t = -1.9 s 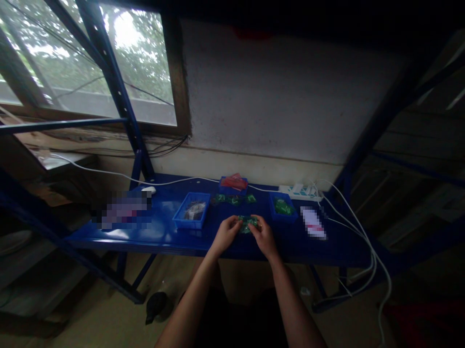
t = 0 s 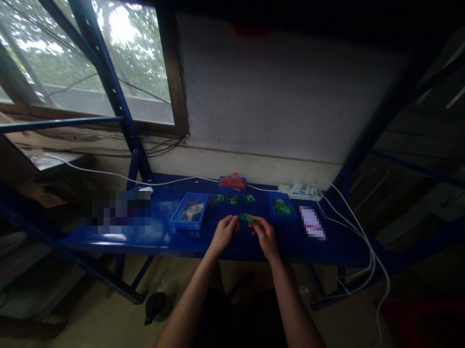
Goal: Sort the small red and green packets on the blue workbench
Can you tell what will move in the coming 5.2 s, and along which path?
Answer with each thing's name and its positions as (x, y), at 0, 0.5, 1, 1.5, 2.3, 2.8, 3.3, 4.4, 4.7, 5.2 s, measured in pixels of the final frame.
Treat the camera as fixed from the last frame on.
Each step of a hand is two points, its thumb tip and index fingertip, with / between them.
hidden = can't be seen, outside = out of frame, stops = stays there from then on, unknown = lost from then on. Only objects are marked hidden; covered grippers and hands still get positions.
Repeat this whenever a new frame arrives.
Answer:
small green packet: (246, 219) (247, 218) (246, 219) (247, 223) (278, 203) hidden hidden hidden hidden hidden
small green packet: (250, 198) (250, 198) (250, 198) (250, 198) (250, 198) (249, 200) (248, 228) (246, 227) stops
left hand: (239, 215)/(239, 225) (244, 222)/(243, 224) (246, 225)/(247, 223) (240, 220)/(239, 215) (242, 223)/(244, 223) (242, 224)/(244, 225) (248, 229)/(246, 229) (243, 227)/(241, 226) (243, 230)/(240, 228) (243, 223)/(239, 222)
right hand: (254, 222)/(250, 218) (255, 228)/(250, 223) (248, 224)/(247, 219) (253, 224)/(249, 223) (277, 201)/(275, 201) (248, 203)/(249, 201) (248, 229)/(248, 234) (247, 226)/(247, 228) (247, 228)/(248, 231) (249, 224)/(251, 228)

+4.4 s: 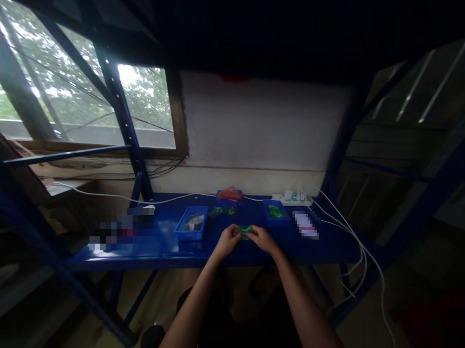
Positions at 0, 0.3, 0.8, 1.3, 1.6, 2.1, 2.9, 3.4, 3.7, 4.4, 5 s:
left hand: (242, 234)/(240, 234) (242, 237)/(240, 235) (241, 229)/(238, 229) (241, 228)/(239, 228) (239, 222)/(237, 228) (243, 227)/(240, 231) (244, 228)/(241, 231) (245, 229)/(242, 232) (244, 229)/(246, 227) (240, 227)/(239, 227) (241, 229)/(239, 222)
right hand: (246, 233)/(247, 236) (246, 235)/(247, 238) (247, 230)/(250, 235) (249, 229)/(244, 229) (251, 229)/(244, 222) (247, 231)/(243, 227) (250, 230)/(252, 235) (247, 230)/(248, 231) (247, 231)/(247, 234) (251, 227)/(249, 224) (251, 230)/(250, 230)

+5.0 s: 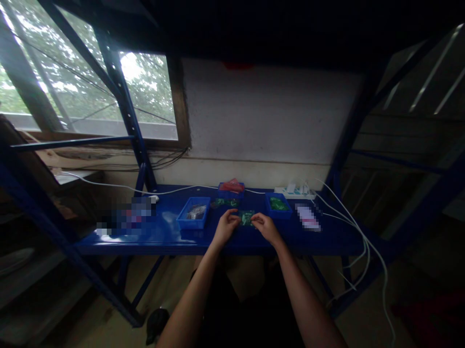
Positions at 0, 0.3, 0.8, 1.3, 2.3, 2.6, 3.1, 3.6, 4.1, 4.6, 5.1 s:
small green packet: (246, 218) (247, 219) (248, 218) (247, 217) (278, 204) hidden hidden hidden hidden hidden hidden
small green packet: (234, 202) (234, 202) (234, 202) (234, 202) (234, 202) (234, 202) (234, 203) (236, 208) (242, 219) (244, 219) (246, 220)
left hand: (242, 219)/(240, 212) (243, 220)/(241, 219) (247, 223)/(248, 223) (244, 218)/(241, 223) (242, 218)/(242, 216) (241, 218)/(242, 216) (238, 218)/(240, 217) (238, 218)/(241, 218) (235, 216)/(238, 215) (243, 221)/(244, 216) (245, 220)/(243, 217)
right hand: (251, 221)/(251, 220) (252, 219)/(250, 219) (244, 227)/(244, 222) (252, 219)/(252, 213) (260, 214)/(265, 199) (245, 220)/(241, 216) (238, 217)/(232, 210) (241, 219)/(239, 218) (244, 226)/(241, 215) (251, 218)/(245, 216) (247, 221)/(248, 224)

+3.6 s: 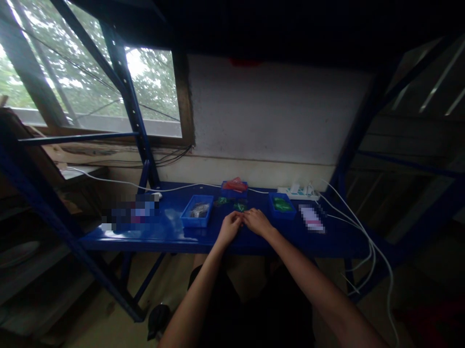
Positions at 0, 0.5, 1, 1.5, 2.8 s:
small green packet: (240, 207) (246, 219) (249, 219) stops
right hand: (245, 218)/(243, 218) (247, 225)/(244, 215) (254, 217)/(248, 215) (250, 221)/(251, 223) (252, 218)/(254, 222)

